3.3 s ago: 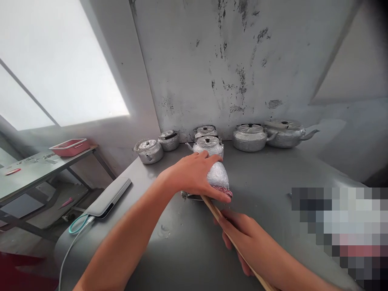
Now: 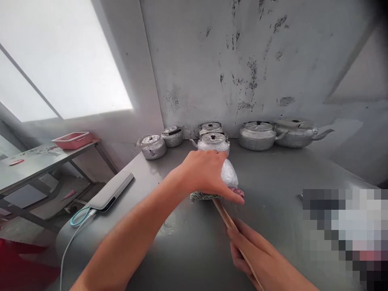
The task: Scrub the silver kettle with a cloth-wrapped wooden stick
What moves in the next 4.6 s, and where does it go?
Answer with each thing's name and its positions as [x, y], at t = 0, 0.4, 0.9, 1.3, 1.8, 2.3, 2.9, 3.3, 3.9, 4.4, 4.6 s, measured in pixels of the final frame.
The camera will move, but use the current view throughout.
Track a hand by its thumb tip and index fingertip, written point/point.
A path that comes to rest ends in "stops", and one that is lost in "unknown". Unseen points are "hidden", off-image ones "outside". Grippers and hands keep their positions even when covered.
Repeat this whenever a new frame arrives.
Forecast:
wooden stick: [238, 242] [241, 241] [240, 242] [242, 242] [244, 241] [240, 238] [249, 237] [250, 237] [247, 243] [246, 240] [246, 239]
left hand: [253, 205]/[228, 164] [252, 204]/[227, 165] [253, 205]/[226, 168] [253, 205]/[227, 166] [245, 199]/[224, 164] [244, 198]/[222, 165] [241, 189]/[226, 161] [226, 191]/[228, 156] [236, 194]/[224, 159] stops
right hand: [231, 222]/[237, 248] [228, 223]/[231, 239] [225, 218]/[235, 245] [226, 216]/[236, 245] [228, 213]/[232, 236] [226, 213]/[229, 235] [237, 210]/[237, 232] [236, 211]/[237, 231] [231, 212]/[235, 236] [230, 211]/[234, 230] [228, 211]/[235, 232]

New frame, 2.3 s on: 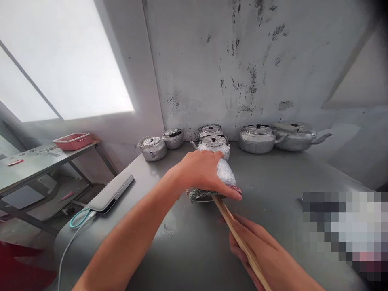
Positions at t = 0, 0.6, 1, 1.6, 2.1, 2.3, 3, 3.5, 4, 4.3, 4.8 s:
wooden stick: [241, 241] [249, 240] [250, 240] [248, 245] [247, 242] [246, 242] [244, 242] [240, 243] [240, 239] [238, 244] [242, 245]
left hand: [244, 200]/[222, 167] [241, 191]/[227, 163] [226, 193]/[229, 159] [236, 197]/[225, 162] [235, 195]/[223, 162] [236, 194]/[223, 162] [236, 198]/[224, 164] [233, 202]/[224, 162] [233, 205]/[223, 164] [232, 205]/[225, 163] [235, 205]/[224, 163]
right hand: [226, 215]/[229, 237] [237, 212]/[237, 235] [237, 213]/[237, 234] [231, 215]/[236, 239] [230, 213]/[234, 233] [229, 213]/[235, 235] [228, 212]/[232, 235] [223, 220]/[227, 243] [218, 208]/[224, 227] [219, 213]/[228, 239] [222, 213]/[225, 235]

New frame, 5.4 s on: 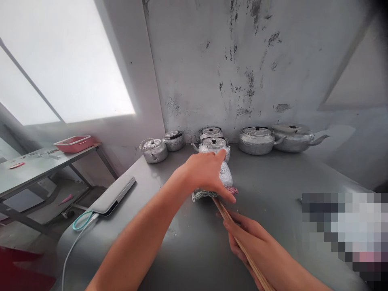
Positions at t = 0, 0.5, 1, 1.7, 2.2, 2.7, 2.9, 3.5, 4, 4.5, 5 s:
wooden stick: [240, 242] [239, 242] [238, 241] [237, 234] [244, 238] [240, 237] [239, 237] [245, 238] [244, 238] [239, 238] [240, 238]
left hand: [236, 204]/[224, 165] [235, 203]/[223, 165] [236, 202]/[222, 165] [234, 199]/[219, 163] [235, 200]/[219, 166] [235, 201]/[220, 166] [235, 201]/[220, 166] [235, 200]/[220, 165] [235, 198]/[221, 163] [233, 199]/[221, 160] [229, 199]/[220, 162]
right hand: [223, 217]/[224, 233] [224, 216]/[224, 233] [225, 218]/[226, 238] [229, 219]/[228, 233] [230, 209]/[232, 232] [228, 211]/[228, 230] [228, 211]/[227, 228] [226, 209]/[226, 225] [228, 208]/[232, 231] [226, 212]/[221, 227] [228, 212]/[223, 221]

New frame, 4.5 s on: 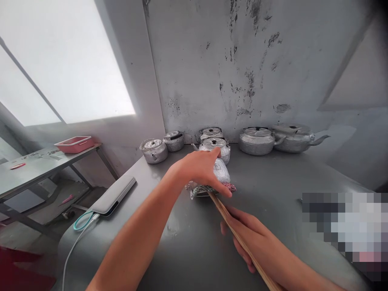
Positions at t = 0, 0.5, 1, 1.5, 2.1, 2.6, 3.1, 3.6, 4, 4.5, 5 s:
left hand: [233, 199]/[221, 161] [229, 199]/[220, 162] [227, 198]/[222, 164] [228, 200]/[222, 166] [232, 202]/[220, 163] [222, 197]/[214, 165] [221, 206]/[217, 163] [222, 206]/[215, 161] [221, 207]/[215, 161] [222, 206]/[215, 161] [221, 203]/[215, 161]
right hand: [226, 213]/[222, 228] [228, 212]/[224, 222] [228, 213]/[226, 229] [228, 215]/[227, 235] [227, 217]/[222, 225] [228, 215]/[226, 235] [226, 215]/[230, 240] [224, 214]/[226, 236] [225, 213]/[225, 231] [225, 213]/[222, 226] [224, 213]/[221, 226]

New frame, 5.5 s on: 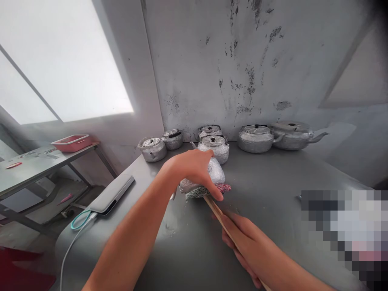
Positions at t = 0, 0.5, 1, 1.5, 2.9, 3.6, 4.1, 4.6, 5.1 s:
wooden stick: [235, 240] [235, 236] [236, 227] [237, 221] [242, 233] stops
left hand: [219, 199]/[214, 158] [226, 202]/[214, 160] [231, 192]/[220, 159] [234, 187]/[221, 159] [238, 193]/[226, 158] stops
right hand: [220, 212]/[217, 225] [222, 214]/[223, 236] [227, 210]/[231, 230] [230, 207]/[240, 229] [229, 207]/[228, 225] [229, 208]/[227, 225] [228, 209]/[225, 224] [228, 208]/[225, 223] [229, 209]/[223, 220]

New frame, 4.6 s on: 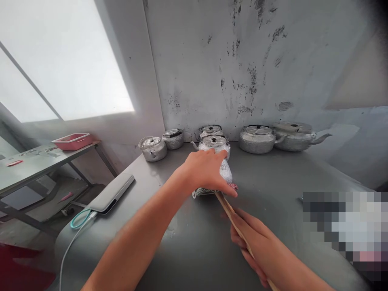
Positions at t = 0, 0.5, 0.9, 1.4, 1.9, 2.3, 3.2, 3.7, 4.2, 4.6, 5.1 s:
wooden stick: [242, 234] [241, 237] [242, 238] [247, 239] [244, 244] [248, 246] [244, 240] [242, 236] [242, 236] [242, 238] [249, 244]
right hand: [229, 210]/[225, 224] [229, 211]/[224, 221] [227, 210]/[220, 215] [226, 205]/[220, 214] [230, 218]/[227, 227] [227, 212]/[226, 224] [226, 211]/[225, 227] [227, 212]/[226, 226] [224, 211]/[219, 217] [226, 211]/[231, 229] [231, 211]/[230, 227]

